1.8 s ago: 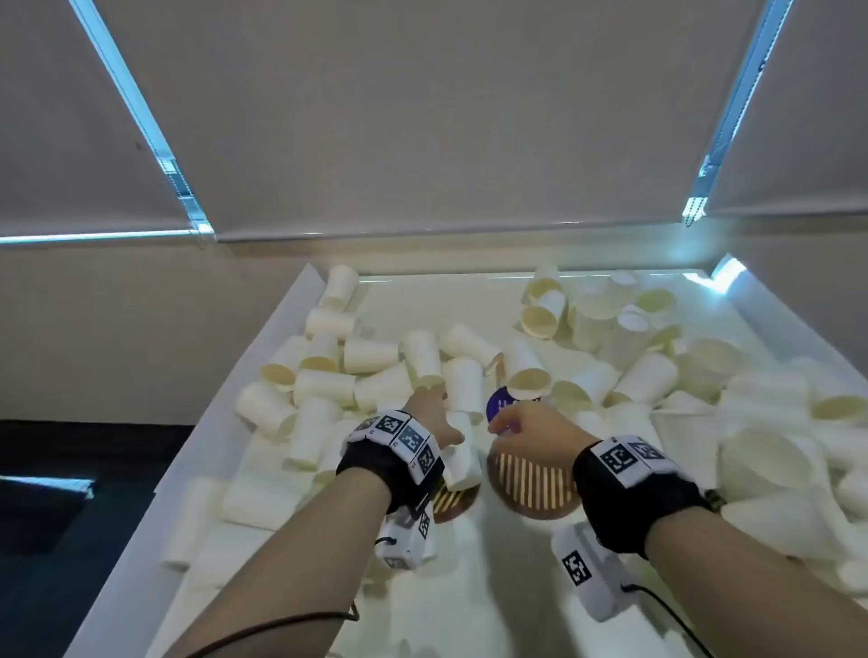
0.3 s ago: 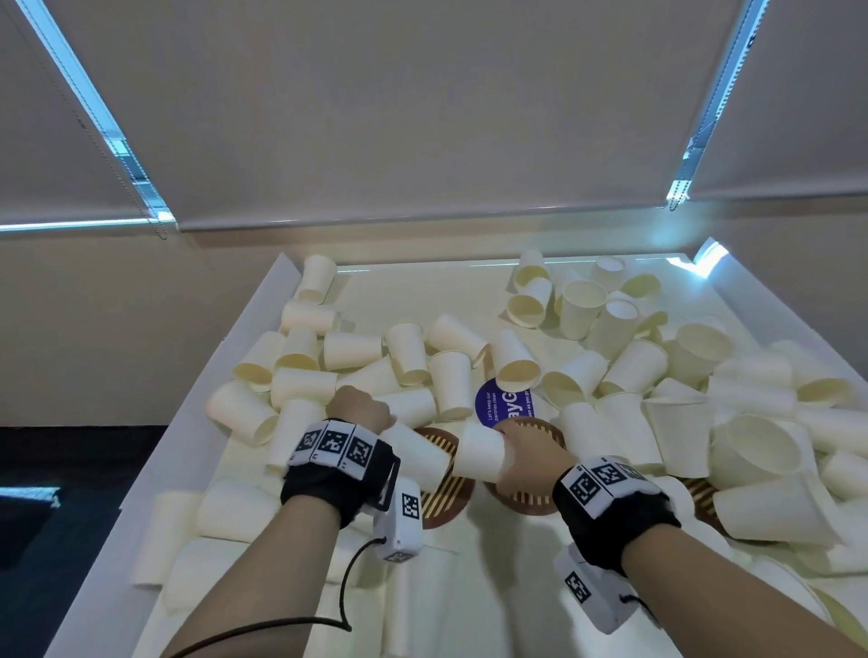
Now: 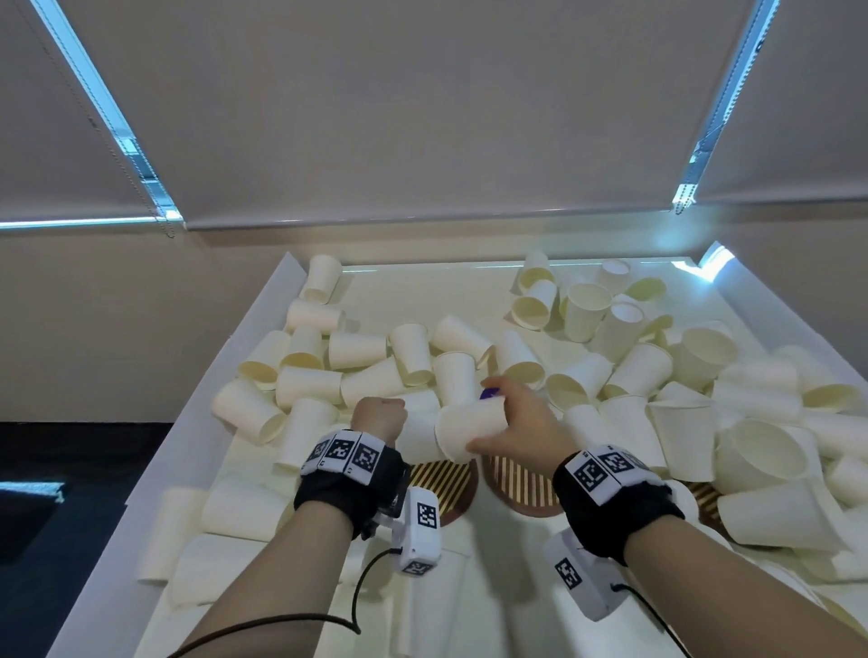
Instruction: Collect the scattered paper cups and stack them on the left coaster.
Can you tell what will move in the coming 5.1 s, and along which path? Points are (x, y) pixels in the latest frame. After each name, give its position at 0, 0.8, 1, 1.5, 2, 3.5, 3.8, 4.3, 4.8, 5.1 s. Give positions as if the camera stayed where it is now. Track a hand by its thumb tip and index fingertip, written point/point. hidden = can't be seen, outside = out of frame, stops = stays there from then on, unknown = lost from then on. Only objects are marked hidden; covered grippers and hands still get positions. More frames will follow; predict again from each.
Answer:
white paper cup: (471, 426) (428, 450) (425, 450) (426, 460) (427, 471) hidden hidden hidden hidden hidden
white paper cup: (431, 604) (431, 604) (431, 604) (435, 502) (451, 448) hidden hidden hidden hidden hidden
white paper cup: hidden hidden hidden hidden (375, 472) (425, 448) (429, 466) stops
white paper cup: (418, 403) (418, 403) (418, 403) (418, 403) (418, 403) (396, 412) (411, 414) (402, 354) (408, 339) (402, 351)
left hand: (399, 414)/(413, 412) (411, 465)/(405, 476) (429, 528)/(415, 510) (422, 439)/(407, 456) (360, 488)/(369, 447) (398, 408)/(373, 413) (381, 418)/(376, 408) (372, 346)/(375, 341) (384, 336)/(390, 334) (364, 336)/(380, 329)
right hand: (466, 445)/(479, 381) (441, 440)/(432, 418) (441, 447)/(429, 420) (417, 447)/(432, 422) (452, 465)/(463, 411) (411, 452)/(404, 393) (408, 421)/(420, 388) (452, 389)/(466, 354) (456, 407)/(484, 389) (465, 386)/(477, 353)

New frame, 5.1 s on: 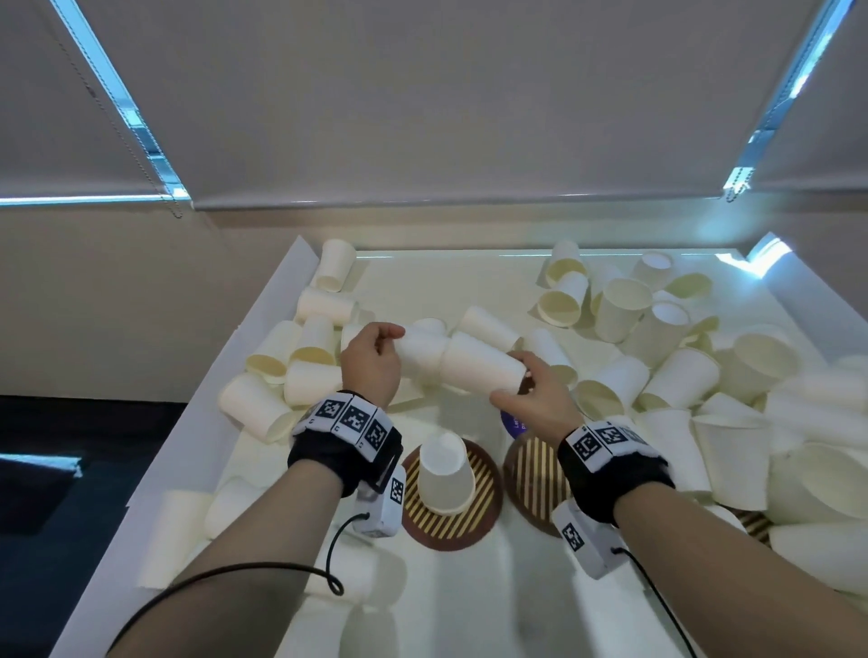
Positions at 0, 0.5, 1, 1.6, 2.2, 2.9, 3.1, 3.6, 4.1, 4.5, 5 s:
white paper cup: (420, 353) (432, 470) hidden hidden hidden hidden hidden hidden hidden hidden hidden
white paper cup: (481, 366) (449, 403) (446, 479) (451, 510) (451, 510) (451, 510) hidden hidden hidden hidden hidden
white paper cup: hidden hidden outside outside (488, 638) (484, 583) (459, 590) (449, 604) (439, 513) (474, 569) (461, 621)
white paper cup: hidden hidden outside outside outside (383, 599) (420, 589) (454, 518) (450, 456) hidden hidden
left hand: (379, 335)/(396, 327) (412, 391)/(424, 406) (354, 632)/(373, 574) (378, 615)/(368, 590) outside (421, 601)/(406, 573) (449, 584)/(419, 568) (465, 518)/(427, 424) (464, 423)/(432, 373) (452, 473)/(463, 435) outside/(336, 637)
right hand: (489, 393)/(502, 357) (419, 422)/(450, 356) (434, 475)/(459, 408) (371, 553)/(382, 497) (477, 565)/(475, 538) (506, 457)/(512, 471) (474, 453)/(473, 463) (423, 487)/(420, 472) (481, 455)/(477, 416) (478, 483)/(478, 450) (460, 532)/(472, 492)

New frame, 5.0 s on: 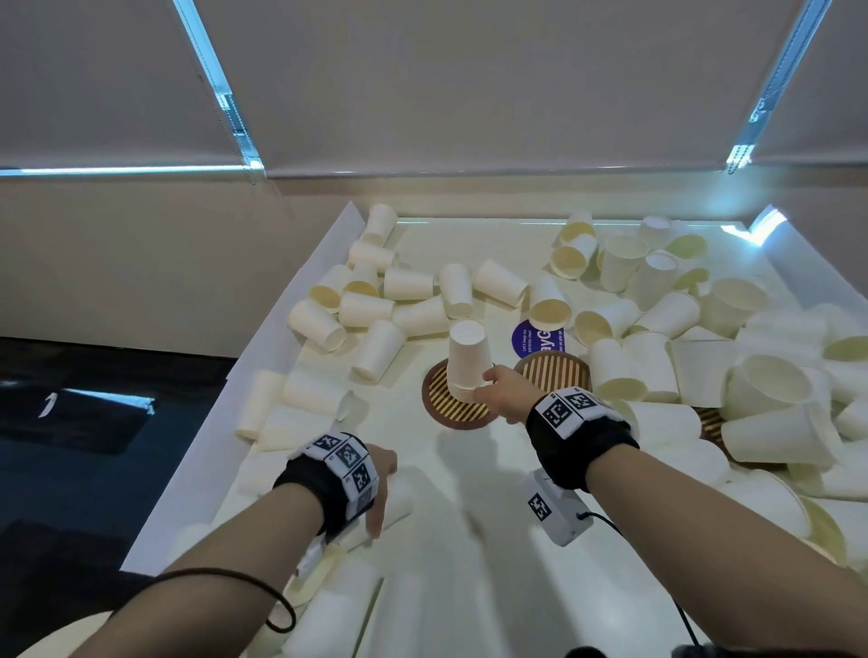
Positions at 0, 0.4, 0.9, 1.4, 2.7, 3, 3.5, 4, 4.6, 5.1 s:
white paper cup: (387, 505) (418, 424) (469, 430) (470, 430) (538, 338) (546, 306) (486, 297) (469, 353) (467, 365) (467, 365)
white paper cup: (396, 617) (396, 617) (396, 617) (386, 648) (473, 350) (480, 358) hidden hidden hidden hidden
white paper cup: (378, 349) (378, 349) (378, 349) (378, 349) (378, 349) (378, 349) (378, 349) (378, 349) (381, 337) (387, 293)
left hand: (372, 540)/(376, 476) (452, 432)/(416, 414) (439, 566)/(409, 543) (448, 642)/(407, 571) (504, 356)/(479, 358) (491, 400)/(469, 362) (472, 357)/(450, 296) (365, 400)/(341, 368) (382, 360)/(358, 334) (366, 297)/(363, 287)
right hand: (471, 391)/(482, 375) (409, 454)/(430, 426) (443, 443)/(470, 422) (440, 437)/(468, 421) (503, 310)/(489, 340) (513, 293)/(531, 319) (453, 327)/(490, 289) (455, 365)/(486, 334) (455, 312)/(479, 287) (416, 298)/(442, 276)

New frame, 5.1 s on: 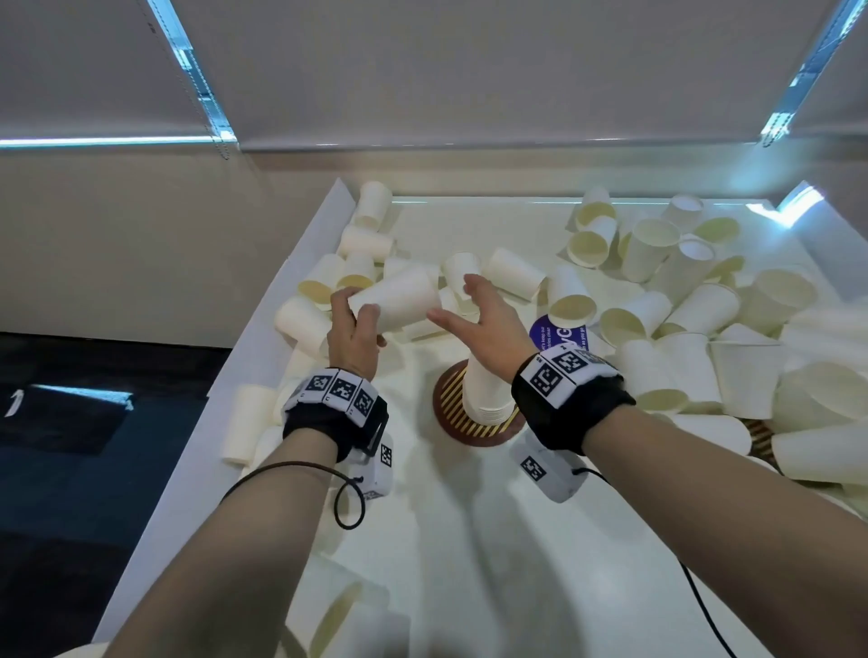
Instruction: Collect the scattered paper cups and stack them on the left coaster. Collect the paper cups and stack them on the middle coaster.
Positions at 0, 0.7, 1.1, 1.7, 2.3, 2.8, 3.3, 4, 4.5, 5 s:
white paper cup: (396, 298) (439, 309) (443, 310) (501, 288) (502, 282) (494, 299) hidden hidden hidden hidden
white paper cup: hidden hidden hidden hidden (402, 329) (457, 285) (524, 381) (515, 357) (509, 340) (509, 340)
white paper cup: (651, 376) (651, 376) (651, 376) hidden hidden hidden hidden (650, 387) (600, 366) (588, 368)
white paper cup: hidden hidden hidden hidden hidden hidden hidden hidden (630, 403) (643, 378)
left hand: (371, 304)/(366, 290) (365, 400)/(339, 387) (426, 366)/(398, 370) (425, 362)/(396, 332) (424, 348)/(376, 345) (472, 273)/(426, 265) (521, 386)/(520, 338) (560, 346)/(535, 306) (623, 399)/(582, 326) (595, 407)/(569, 341)
right hand: (433, 307)/(460, 277) (467, 305)/(457, 299) (467, 299)/(458, 297) (532, 273)/(521, 274) (536, 271)/(529, 269) (515, 278)/(496, 289) (595, 351)/(601, 336) (674, 395)/(690, 387) (630, 375)/(621, 378) (671, 367)/(663, 356)

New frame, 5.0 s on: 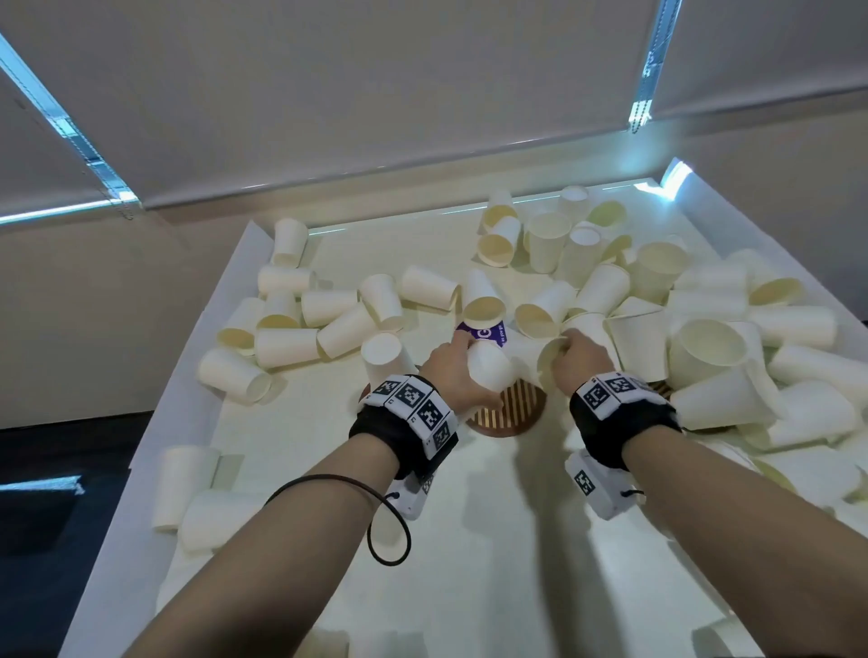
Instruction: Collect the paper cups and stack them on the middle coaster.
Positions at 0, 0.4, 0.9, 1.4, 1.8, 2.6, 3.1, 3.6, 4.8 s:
white paper cup: (490, 366) (492, 372) (426, 310) (400, 389) (393, 381) (382, 364) stops
white paper cup: (549, 364) (548, 367) (454, 318) hidden hidden hidden hidden hidden hidden
white paper cup: (708, 351) (708, 351) (708, 351) (708, 351) (687, 357) (548, 391) (502, 362) (498, 343) (496, 366)
white paper cup: hidden hidden hidden hidden (622, 468) (624, 466) (625, 465) (550, 399) hidden
left hand: (502, 401)/(474, 343) (509, 399)/(509, 337) (444, 322)/(419, 290) (407, 374)/(402, 338) (423, 372)/(405, 327) (560, 414)/(532, 339) (519, 392)/(486, 331) (531, 332)/(476, 321) (506, 369)/(489, 330)
right hand: (569, 349)/(564, 340) (534, 376)/(527, 375) (508, 334)/(503, 347) (622, 354)/(642, 316) (652, 367)/(673, 343) (546, 357)/(541, 358) (620, 481)/(651, 431) (534, 390)/(545, 397) (511, 366)/(507, 348)

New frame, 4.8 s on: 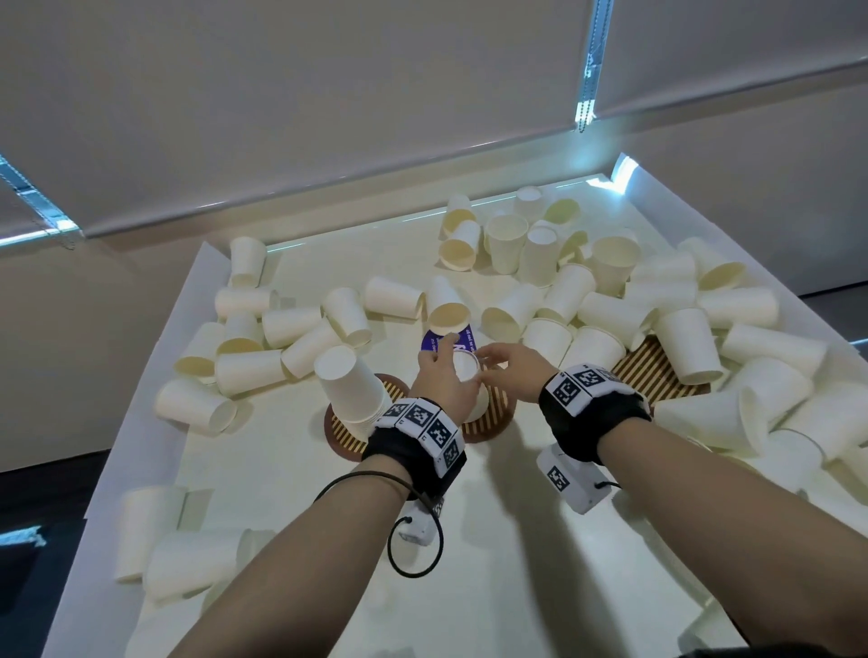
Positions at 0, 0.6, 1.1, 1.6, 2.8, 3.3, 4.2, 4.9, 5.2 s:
white paper cup: (593, 353) (590, 386) (533, 330) (508, 323) hidden hidden hidden hidden hidden
white paper cup: (545, 342) (545, 342) (546, 356) (547, 367) hidden (469, 383) stops
white paper cup: hidden hidden hidden hidden hidden (663, 508) (578, 455) (624, 436) (599, 416)
white paper cup: hidden hidden hidden hidden hidden hidden (707, 579) (650, 489) (618, 474)
left hand: (475, 375)/(454, 337) (486, 361)/(465, 322) (536, 330)/(509, 300) (501, 317)/(475, 299) (516, 364)/(504, 328) (594, 483)/(583, 458) (585, 442)/(547, 422) (627, 464)/(594, 390) (644, 453)/(592, 355)
right hand: (479, 372)/(474, 354) (598, 341)/(599, 336) (556, 295)/(548, 302) (563, 339)/(565, 349) (621, 443)/(660, 386) (640, 509)/(649, 490) (695, 580)/(725, 524) (636, 446)/(632, 456) (618, 426)/(614, 443)

